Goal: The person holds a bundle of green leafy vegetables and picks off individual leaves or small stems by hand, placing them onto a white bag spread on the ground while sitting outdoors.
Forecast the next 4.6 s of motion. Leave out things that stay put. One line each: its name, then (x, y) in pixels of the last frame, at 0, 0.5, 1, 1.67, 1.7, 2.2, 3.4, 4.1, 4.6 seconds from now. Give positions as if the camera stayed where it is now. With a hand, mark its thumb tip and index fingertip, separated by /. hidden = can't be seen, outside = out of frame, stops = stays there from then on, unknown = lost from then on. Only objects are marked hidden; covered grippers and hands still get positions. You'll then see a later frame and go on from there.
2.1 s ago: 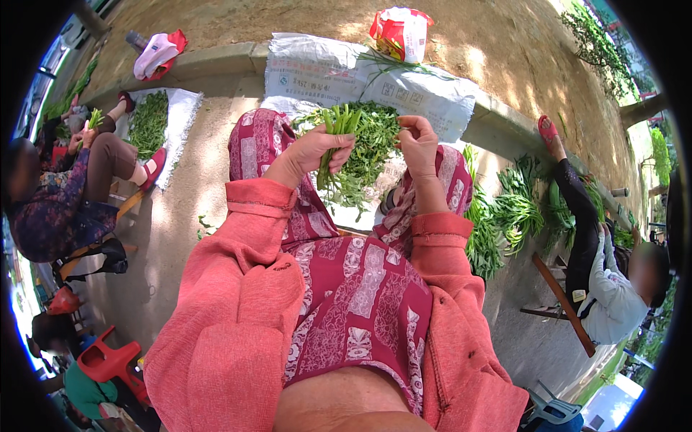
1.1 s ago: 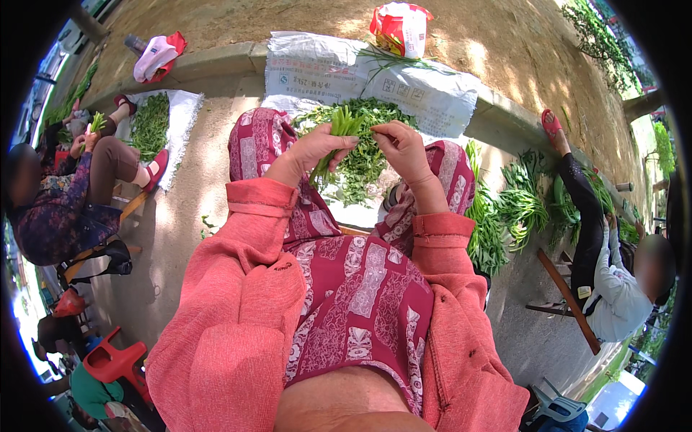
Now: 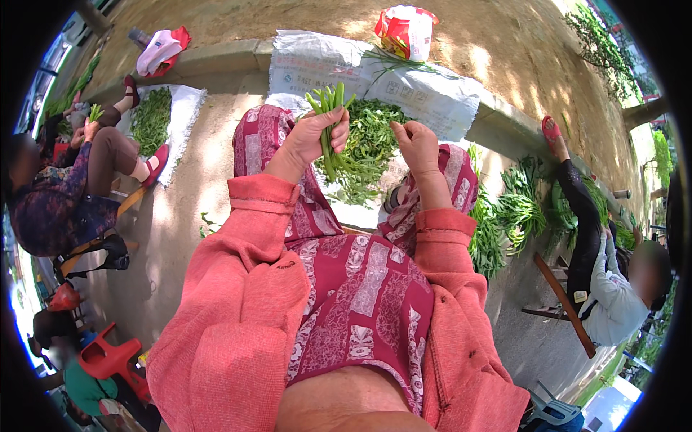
bundle of green leafy stalks: (329, 132) (330, 126) (338, 125) (339, 126) (339, 126) (332, 121) (334, 125) (342, 128) (345, 134)
left hand: (338, 107)/(344, 120) (329, 96)/(338, 106) (339, 100)/(346, 107) (343, 103)/(346, 105) (343, 103)/(346, 105) (331, 96)/(334, 99) (327, 95)/(329, 98) (343, 106)/(345, 107) (350, 112)/(350, 112)
right hand: (396, 126)/(404, 135) (388, 131)/(389, 127) (358, 142)/(361, 138) (368, 139)/(370, 141) (369, 138)/(370, 140) (386, 127)/(389, 125) (391, 123)/(388, 128) (361, 130)/(360, 132) (371, 142)/(368, 145)

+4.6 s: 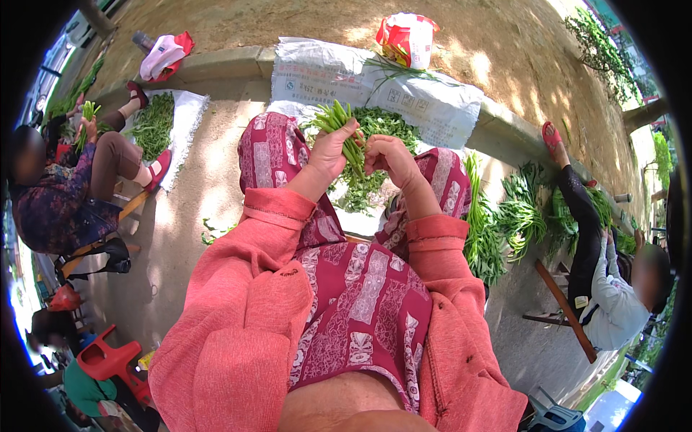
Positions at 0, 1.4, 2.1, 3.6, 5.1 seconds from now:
bundle of green leafy stalks: (347, 143) (342, 135) (347, 151) (344, 133) (371, 153)
left hand: (352, 121)/(352, 121) (344, 112)/(346, 115) (371, 146)/(367, 147) (345, 111)/(348, 116) (364, 129)/(359, 130)
right hand: (372, 151)/(370, 153) (389, 136)/(387, 133) (386, 138)/(381, 128) (361, 149)/(363, 123) (365, 139)/(361, 139)

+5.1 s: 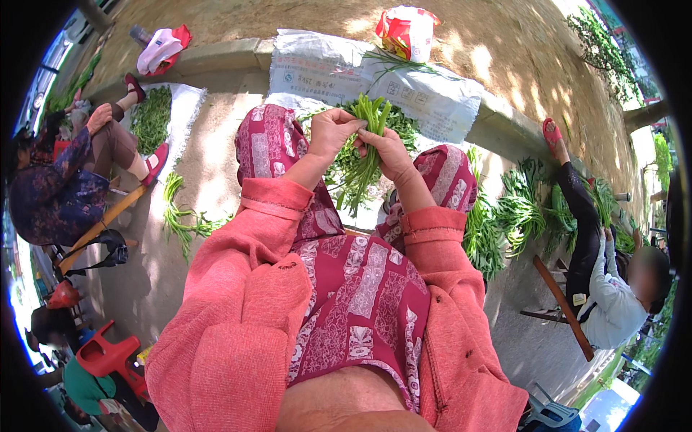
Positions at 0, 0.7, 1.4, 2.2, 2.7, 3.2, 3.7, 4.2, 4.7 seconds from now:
bundle of green leafy stalks: (370, 146) (374, 146) (377, 145) (388, 144) (386, 143) (393, 143) (389, 145) stops
left hand: (363, 121)/(357, 122) (361, 122)/(360, 118) (360, 121)/(358, 118) (352, 131)/(349, 129) (350, 120)/(346, 122) (338, 108)/(339, 106) (357, 128)/(359, 126) (353, 129)/(350, 128) (355, 118)/(352, 119)
right hand: (363, 131)/(359, 131) (369, 132)/(360, 135) (367, 132)/(365, 134) (375, 133)/(378, 126) (371, 130)/(372, 130) (386, 125)/(385, 130) (376, 135)/(377, 137) stops

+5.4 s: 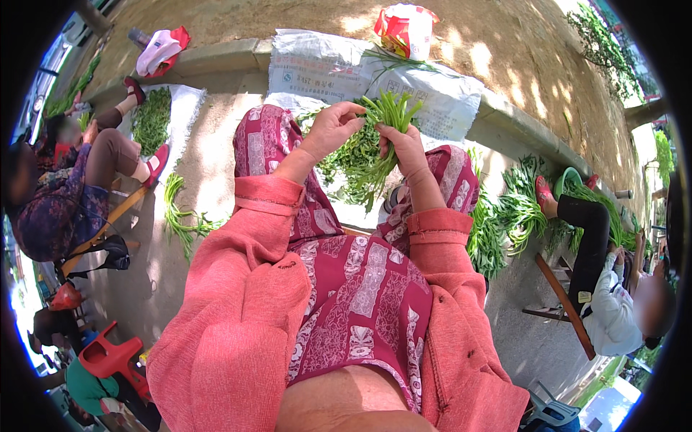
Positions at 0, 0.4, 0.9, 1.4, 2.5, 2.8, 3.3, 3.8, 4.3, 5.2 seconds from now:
left hand: (361, 120)/(363, 114) (358, 130)/(359, 128) (354, 128)/(354, 125) (330, 99)/(332, 100) (358, 134)/(357, 132) (356, 132)/(354, 131) (328, 102)/(332, 100) (363, 128)/(365, 125) (363, 133)/(361, 132) (358, 117)/(359, 111)
right hand: (381, 126)/(382, 130) (374, 132)/(375, 135) (370, 137)/(370, 138) (378, 130)/(378, 131) (375, 133)/(376, 136) (372, 136)/(372, 137) (386, 126)/(387, 130) (376, 132)/(378, 135) (375, 133)/(375, 136) (386, 124)/(386, 129)

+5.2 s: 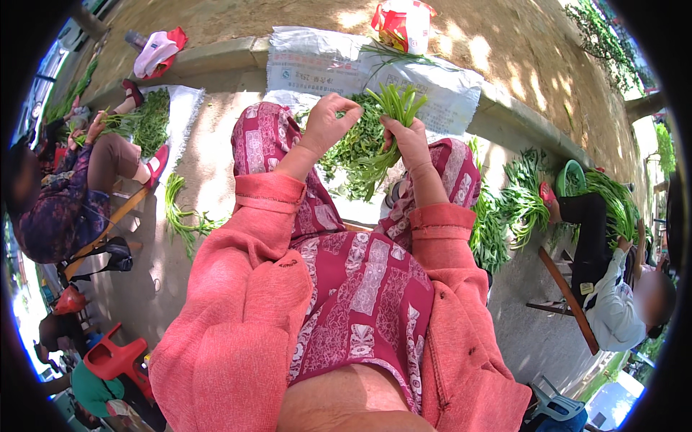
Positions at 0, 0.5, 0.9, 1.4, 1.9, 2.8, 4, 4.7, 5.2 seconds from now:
bundle of green leafy stalks: (395, 137) (387, 138) (389, 138) (395, 137) (390, 139) (378, 130) (323, 119) (309, 114) (302, 113)
left hand: (356, 113)/(357, 106) (365, 127)/(370, 122) (362, 127)/(363, 125) (339, 95)/(339, 98) (365, 128)/(369, 126) (390, 133)/(384, 125) (305, 77)/(318, 86) (268, 74)/(279, 82) (255, 75)/(267, 82)
right hand: (384, 118)/(385, 123) (375, 128)/(375, 129) (375, 128)/(374, 131) (383, 121)/(383, 124) (377, 126)/(375, 134) (370, 131)/(395, 105) (405, 107)/(404, 116) (400, 113)/(398, 112) (408, 118)/(410, 114)

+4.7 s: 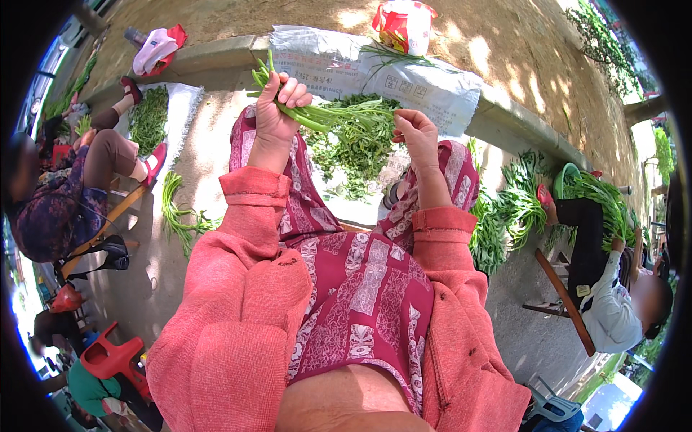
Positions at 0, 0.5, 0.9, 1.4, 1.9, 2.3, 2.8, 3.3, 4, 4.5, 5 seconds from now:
bundle of green leafy stalks: (309, 113) (303, 113) (294, 115) (293, 116) (291, 110) (293, 105) (294, 105) (294, 105) (297, 105) (295, 107) (319, 119)
left hand: (270, 72)/(281, 81) (256, 74)/(268, 81) (238, 79)/(249, 85) stops
right hand: (401, 115)/(398, 113) (408, 120)/(410, 115) (414, 129)/(427, 115) (412, 122)/(411, 123) (433, 128)/(432, 122) (377, 139)/(376, 126) (375, 136)/(370, 138) (396, 129)/(395, 122) (368, 134)/(366, 136) (392, 126)/(396, 115) (357, 139)/(362, 128)

